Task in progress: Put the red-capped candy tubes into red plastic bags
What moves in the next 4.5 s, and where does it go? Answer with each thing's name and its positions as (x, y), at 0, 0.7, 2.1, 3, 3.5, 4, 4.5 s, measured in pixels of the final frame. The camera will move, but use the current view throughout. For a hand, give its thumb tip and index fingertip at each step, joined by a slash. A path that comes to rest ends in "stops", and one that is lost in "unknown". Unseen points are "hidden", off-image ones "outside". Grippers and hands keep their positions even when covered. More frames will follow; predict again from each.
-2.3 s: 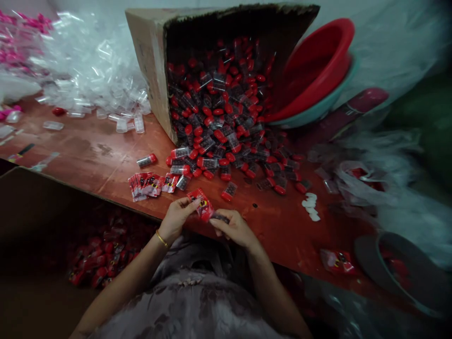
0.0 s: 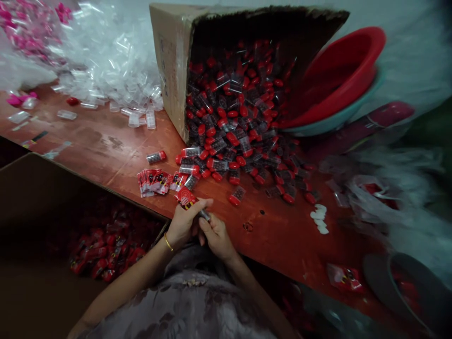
red printed plastic bag: (187, 199) (111, 219) hidden hidden hidden hidden hidden
red-capped candy tube: (198, 210) (120, 221) hidden hidden hidden hidden hidden
red-capped candy tube: (237, 196) (233, 198) (224, 199) hidden hidden hidden hidden
red printed plastic bag: hidden hidden (186, 167) (198, 184) (203, 194) (214, 185) (216, 188)
left hand: (206, 201)/(210, 202) (128, 212)/(138, 205) (178, 171)/(176, 177) (208, 197)/(205, 188) (205, 194)/(206, 191) (190, 181)/(184, 184) (198, 181)/(195, 179)
right hand: (200, 218)/(198, 227) (222, 197)/(224, 191) (180, 174)/(181, 182) (204, 189)/(202, 181) (210, 196)/(206, 192) (219, 188)/(214, 197) (223, 188)/(217, 198)

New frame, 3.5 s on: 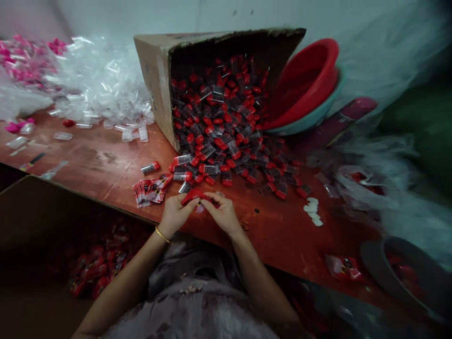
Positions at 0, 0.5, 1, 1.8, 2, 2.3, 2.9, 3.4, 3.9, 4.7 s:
red-capped candy tube: hidden hidden hidden (218, 202) (216, 202) (217, 224) (212, 216) (203, 210) (203, 207) (203, 205)
red printed plastic bag: (196, 199) (207, 189) (209, 191) (193, 200) (191, 200) (198, 201) (195, 202) (196, 197) stops
left hand: (198, 198)/(199, 196) (184, 188)/(179, 191) (191, 187)/(188, 185) (195, 196)/(193, 201) (192, 195)/(192, 200) (199, 197)/(197, 203) (201, 202)/(199, 202) (197, 200)/(197, 206) (197, 202)/(196, 204) (202, 206)/(202, 206)
right hand: (203, 199)/(200, 196) (211, 191)/(208, 200) (215, 191)/(211, 201) (230, 201)/(215, 192) (221, 206)/(215, 201) (222, 227)/(216, 226) (215, 219)/(212, 222) (208, 212)/(204, 218) stops

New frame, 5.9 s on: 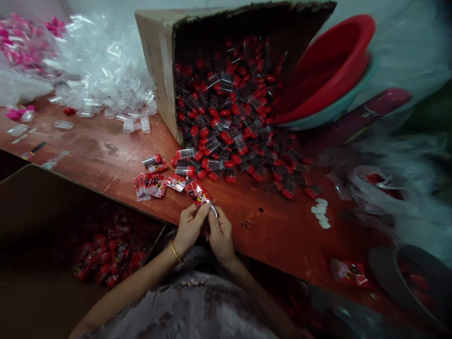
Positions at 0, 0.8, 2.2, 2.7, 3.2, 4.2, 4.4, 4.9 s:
red-capped candy tube: hidden hidden hidden (303, 158) (230, 204) (211, 207) (212, 207) (224, 215)
red-capped candy tube: hidden hidden (266, 190) (263, 199) stops
left hand: (208, 203)/(212, 208) (212, 200)/(216, 196) unknown
right hand: (209, 209)/(203, 212) (208, 210)/(201, 211) (260, 176)/(266, 169) (300, 162)/(302, 156) (222, 211)/(219, 208) (204, 205)/(202, 200) (205, 209)/(203, 201) (240, 187)/(243, 159)

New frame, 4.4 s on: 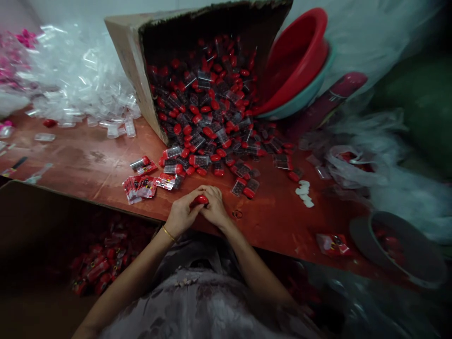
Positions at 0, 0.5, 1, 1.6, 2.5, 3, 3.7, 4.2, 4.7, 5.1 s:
red printed plastic bag: (166, 182) (166, 182) (166, 182) (166, 182) (160, 180) (180, 184) (191, 187) (184, 189) (182, 189) (187, 194)
red-capped candy tube: (202, 201) (214, 207) (214, 205) (203, 196) (212, 191) (214, 190) (214, 190) (214, 190) (214, 191) (211, 215)
left hand: (202, 205)/(205, 193) (216, 209)/(218, 204) (217, 211)/(220, 203) (208, 204)/(205, 189) (167, 185)/(170, 183) (172, 192)/(170, 181) (160, 173)/(153, 162) (186, 190)/(186, 188) (181, 182)/(180, 191) (185, 186)/(185, 194)
right hand: (196, 204)/(194, 197) (221, 176)/(221, 151) (218, 169)/(216, 153) (220, 189)/(216, 179) (209, 194)/(206, 189) (185, 187)/(184, 197) (196, 185)/(196, 198) (189, 192)/(187, 202) (214, 195)/(217, 186) (211, 213)/(206, 212)

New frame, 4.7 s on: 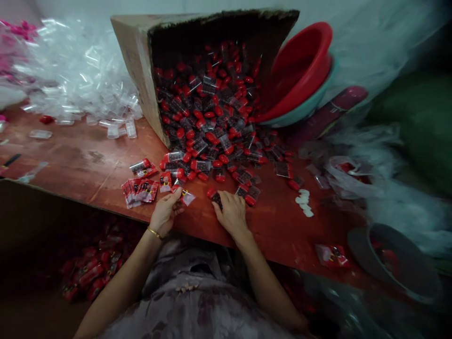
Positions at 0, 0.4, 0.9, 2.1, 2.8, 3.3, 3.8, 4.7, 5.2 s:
red printed plastic bag: (184, 195) (189, 201) (175, 189) (196, 194) (203, 198) (204, 198) (205, 198) (204, 197) (194, 197)
red-capped candy tube: (215, 198) (213, 224) (210, 227) (206, 215) (213, 216) (211, 215) (211, 211) (215, 219) (212, 227)
left hand: (183, 189)/(181, 197) (188, 193)/(187, 200) (174, 183)/(176, 187) (193, 186)/(194, 192) (199, 193)/(203, 198) (199, 195)/(204, 199) (199, 194)/(205, 201) (199, 196)/(204, 201) (194, 190)/(195, 194)
right hand: (215, 202)/(218, 192) (213, 222)/(207, 220) (211, 228)/(204, 226) (200, 216)/(200, 211) (219, 221)/(215, 206) (213, 206)/(211, 211) (212, 211)/(210, 218) (218, 219)/(216, 213) (202, 225)/(205, 221)

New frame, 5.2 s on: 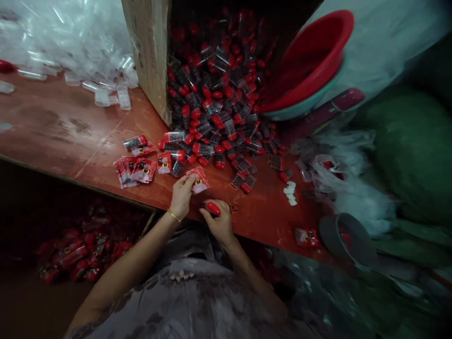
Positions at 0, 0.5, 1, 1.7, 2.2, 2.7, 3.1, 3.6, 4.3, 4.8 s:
red printed plastic bag: (198, 180) (204, 195) (206, 196) (203, 192) (200, 181) (200, 182) (196, 184) (205, 180) (210, 172) (214, 173)
red-capped candy tube: (213, 210) (214, 221) (215, 221) (212, 211) (210, 194) (210, 194) (207, 195) (214, 189) (214, 183) (217, 184)
left hand: (198, 173)/(197, 178) (207, 182)/(201, 192) (210, 184)/(204, 194) (215, 199)/(208, 194) (211, 190)/(206, 190) (211, 193)/(209, 193) (217, 192)/(215, 191) (216, 188)/(213, 192) (227, 190)/(222, 191) (237, 185)/(227, 193)
right hand: (202, 209)/(204, 205) (215, 215)/(204, 221) (212, 215)/(204, 225) (209, 204)/(206, 213) (216, 199)/(208, 203) (211, 203)/(206, 204) (212, 202)/(203, 205) (218, 198)/(209, 203) (220, 196)/(208, 198) (222, 197)/(213, 197)

